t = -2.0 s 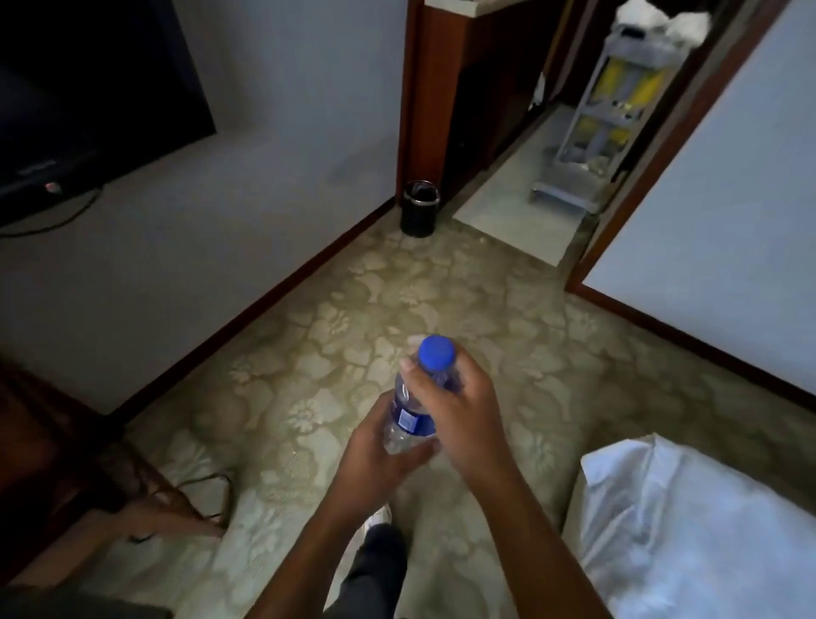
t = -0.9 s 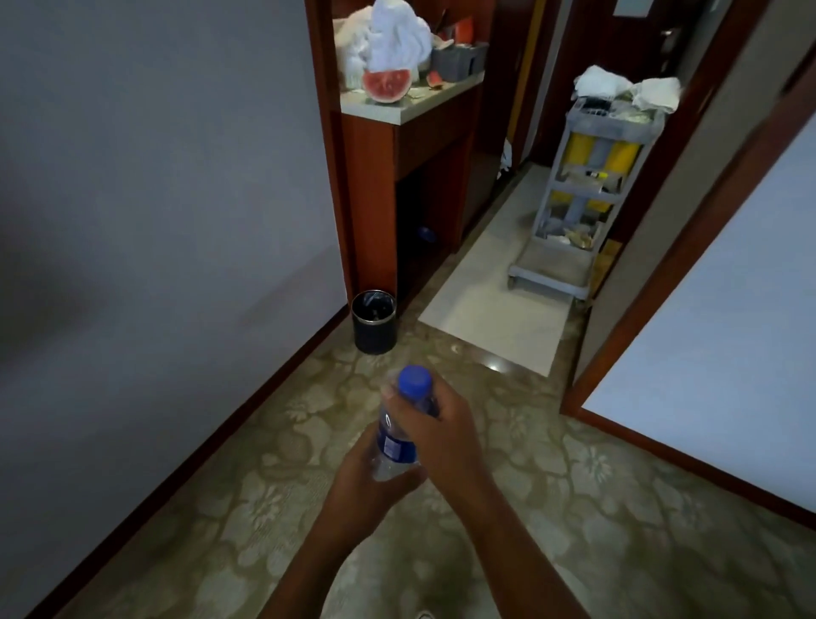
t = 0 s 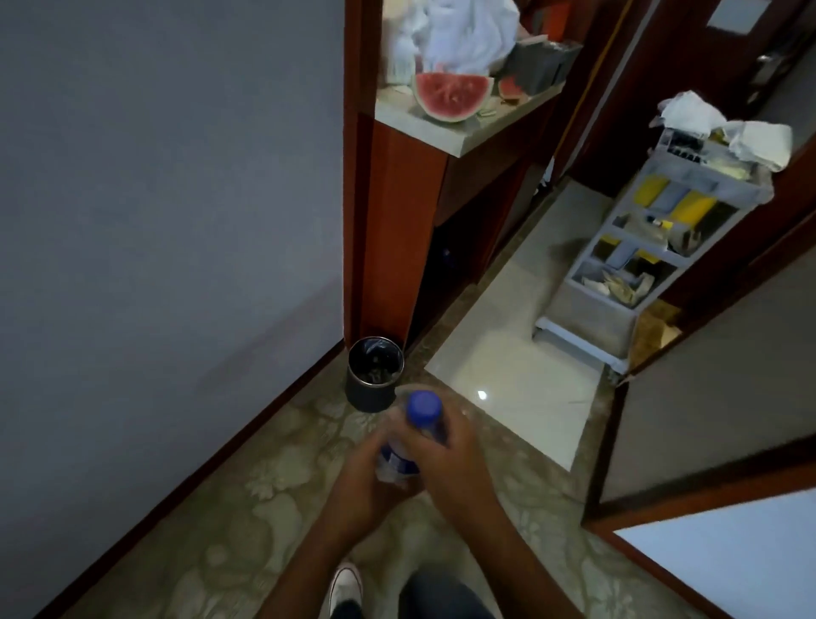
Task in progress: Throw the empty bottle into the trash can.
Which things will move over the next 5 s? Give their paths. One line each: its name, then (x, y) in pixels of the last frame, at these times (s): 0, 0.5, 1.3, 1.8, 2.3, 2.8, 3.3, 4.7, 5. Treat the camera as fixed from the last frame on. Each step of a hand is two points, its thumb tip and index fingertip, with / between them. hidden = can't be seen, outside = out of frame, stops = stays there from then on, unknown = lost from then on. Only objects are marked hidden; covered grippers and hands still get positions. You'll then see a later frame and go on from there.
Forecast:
empty plastic bottle with blue cap: (408, 442) (410, 332) (385, 329) (371, 369) (369, 365) (369, 365) hidden hidden hidden
left hand: (423, 475)/(416, 433) (415, 368)/(406, 340) (374, 342)/(353, 333) (367, 379)/(348, 373) (371, 345)/(343, 341) (346, 336)/(298, 331) (271, 592)/outside unknown
right hand: (392, 422)/(401, 399) (415, 303)/(426, 298) (388, 322)/(401, 329) (372, 364)/(381, 368) (368, 326)/(369, 318) (337, 306)/(320, 288) (262, 591)/(188, 582) unknown

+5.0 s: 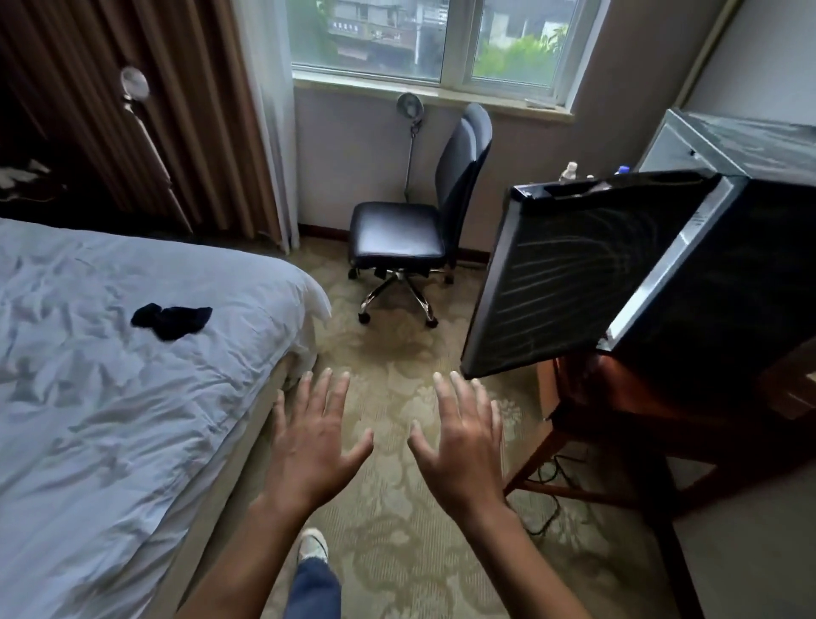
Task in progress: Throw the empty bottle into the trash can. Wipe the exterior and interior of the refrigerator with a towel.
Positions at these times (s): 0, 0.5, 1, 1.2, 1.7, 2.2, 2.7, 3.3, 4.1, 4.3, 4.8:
purple towel: hidden (627, 234) (627, 234) (627, 234) (627, 234) (627, 234) (627, 234) (624, 226) (587, 124) (595, 115) (670, 74)
left hand: (371, 428)/(343, 365) (361, 275)/(359, 242) (422, 216)/(426, 196) (444, 202)/(452, 185) (479, 175)/(495, 165) (525, 177)/(545, 171) (585, 192)/(596, 197) (589, 191)/(602, 195) (583, 138)/(607, 121) (585, 129)/(618, 109) (659, 103)/(687, 105)
right hand: (416, 425)/(439, 376) (381, 278)/(405, 257) (444, 209)/(465, 200) (464, 201)/(486, 195) (486, 186)/(510, 185) (535, 183)/(558, 183) (605, 210)/(625, 213) (627, 228)/(636, 230) (578, 122)/(605, 108) (584, 114)/(619, 103) (682, 65)/(724, 48)

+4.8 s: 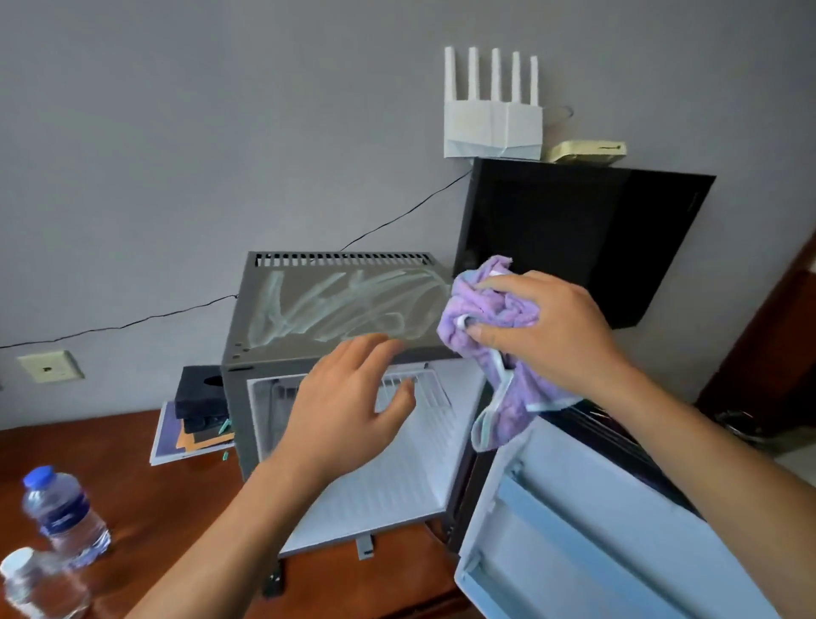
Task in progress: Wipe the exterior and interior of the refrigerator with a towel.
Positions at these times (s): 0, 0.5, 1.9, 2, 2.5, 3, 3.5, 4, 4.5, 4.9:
purple towel: (500, 351) (507, 340) (533, 409) (523, 394) (499, 359) (501, 342) (447, 273) (498, 340) (448, 287) (443, 287)
mini refrigerator door: (593, 523) (574, 454) (364, 559) (356, 544) (367, 470) (386, 438) stops
left hand: (408, 381)/(403, 348) (527, 403)/(511, 413) (423, 460)/(422, 402) (407, 444)/(406, 386) (371, 369)/(366, 312) (417, 328)/(395, 346) (410, 326)/(381, 348) stops
right hand: (471, 329)/(476, 279) (480, 342)/(472, 318) (501, 369)/(527, 373) (489, 355)/(512, 357) (461, 342)/(480, 333) (457, 317)/(464, 312) (428, 260)/(436, 257) (455, 321)/(470, 316) (420, 270)/(431, 269) (415, 267)/(428, 269)

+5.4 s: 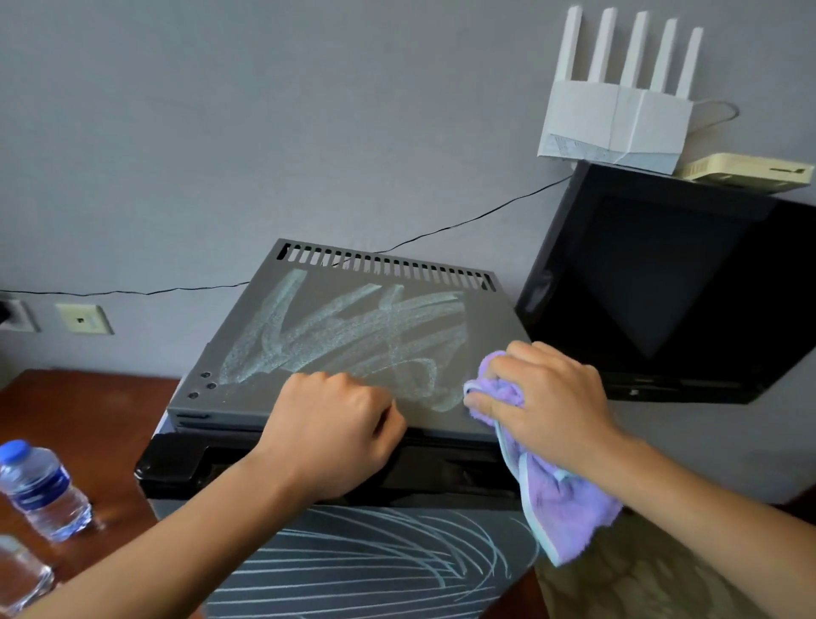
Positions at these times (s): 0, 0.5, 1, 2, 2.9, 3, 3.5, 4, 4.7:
purple towel: (542, 466) (478, 304) (531, 452) (489, 364) (460, 300) (463, 314) (476, 371) (458, 279) (491, 404)
left hand: (384, 406)/(341, 427) (383, 395)/(340, 418) (378, 408)/(337, 434) (376, 402)/(333, 426) (374, 403)/(334, 421) (374, 401)/(334, 421) (379, 407)/(339, 427) (379, 401)/(337, 421) (293, 393)/(253, 412)
right hand: (469, 397)/(499, 395) (449, 275)/(464, 276) (457, 381)/(487, 384) (440, 312)/(465, 324) (431, 270)/(448, 276) (432, 281)/(448, 289) (437, 412)/(446, 407) (411, 274)/(425, 284) (417, 386)/(453, 412)

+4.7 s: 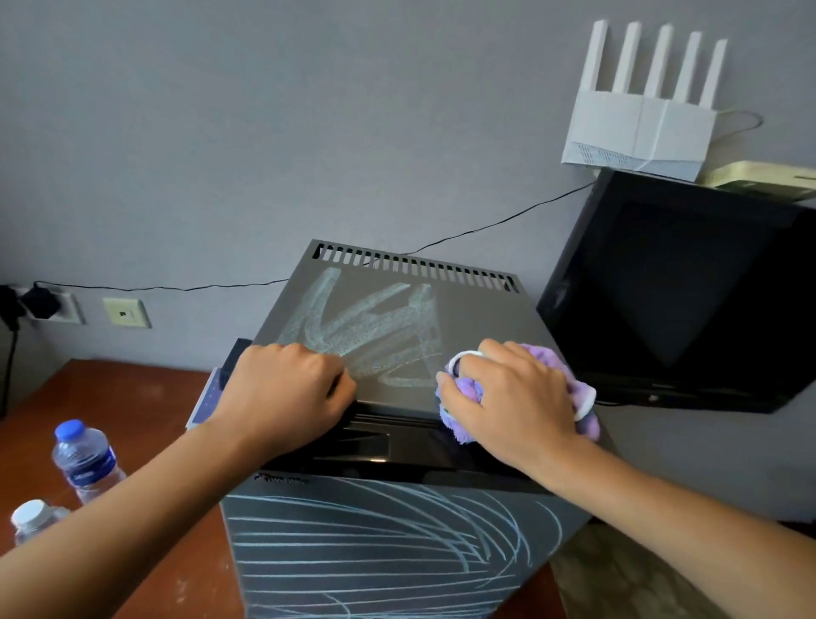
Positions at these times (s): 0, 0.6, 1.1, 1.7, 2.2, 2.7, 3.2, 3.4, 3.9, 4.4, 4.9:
purple towel: (520, 393) (485, 283) (511, 391) (474, 277) (494, 385) (470, 274) (483, 344) (485, 380) (460, 275) (476, 368) (461, 294)
right hand: (450, 375)/(483, 401) (451, 276)/(453, 285) (451, 382)/(474, 396) (438, 265)/(441, 270) (435, 377)/(449, 386) (432, 260)/(437, 267) (424, 326)/(432, 334) (422, 365)/(434, 383) (422, 258)/(428, 265) (414, 350)/(420, 360) (413, 275)/(420, 282)

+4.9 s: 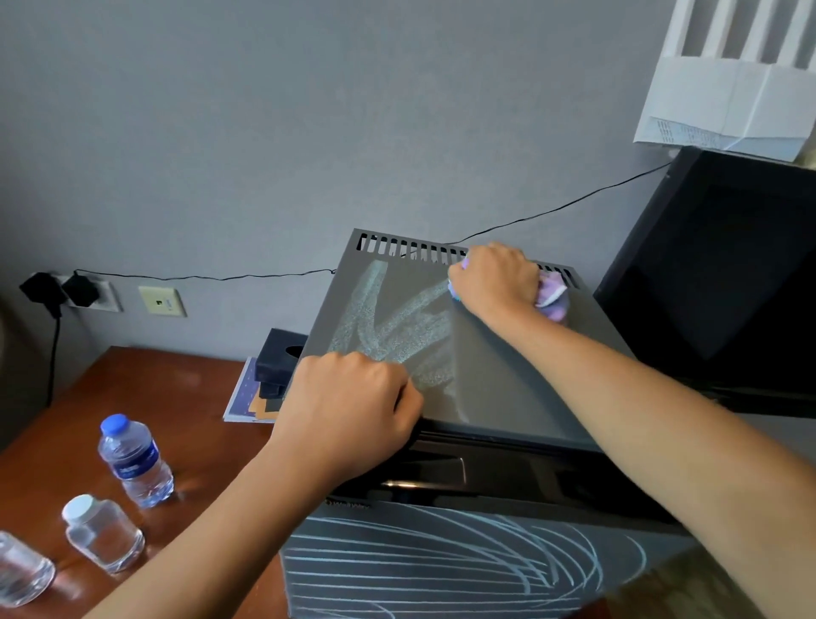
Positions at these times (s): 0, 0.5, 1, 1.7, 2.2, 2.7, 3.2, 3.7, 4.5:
purple towel: (520, 291) (520, 306) (529, 350) (522, 328) (495, 364) (477, 298) (500, 408) (458, 275) (453, 324)
left hand: (391, 389)/(356, 409) (393, 386)/(358, 408) (394, 387)/(361, 410) (394, 390)/(359, 408) (404, 376)/(365, 395) (401, 378)/(359, 400) (368, 369)/(327, 390) (361, 370)/(319, 390) (358, 372)/(318, 389)
right hand: (467, 270)/(473, 277) (464, 289)/(467, 294) (457, 330)/(466, 337) (454, 306)/(466, 313) (441, 340)/(452, 317) (440, 285)/(448, 285) (425, 395)/(458, 389) (418, 256)/(432, 266) (400, 296)/(419, 303)

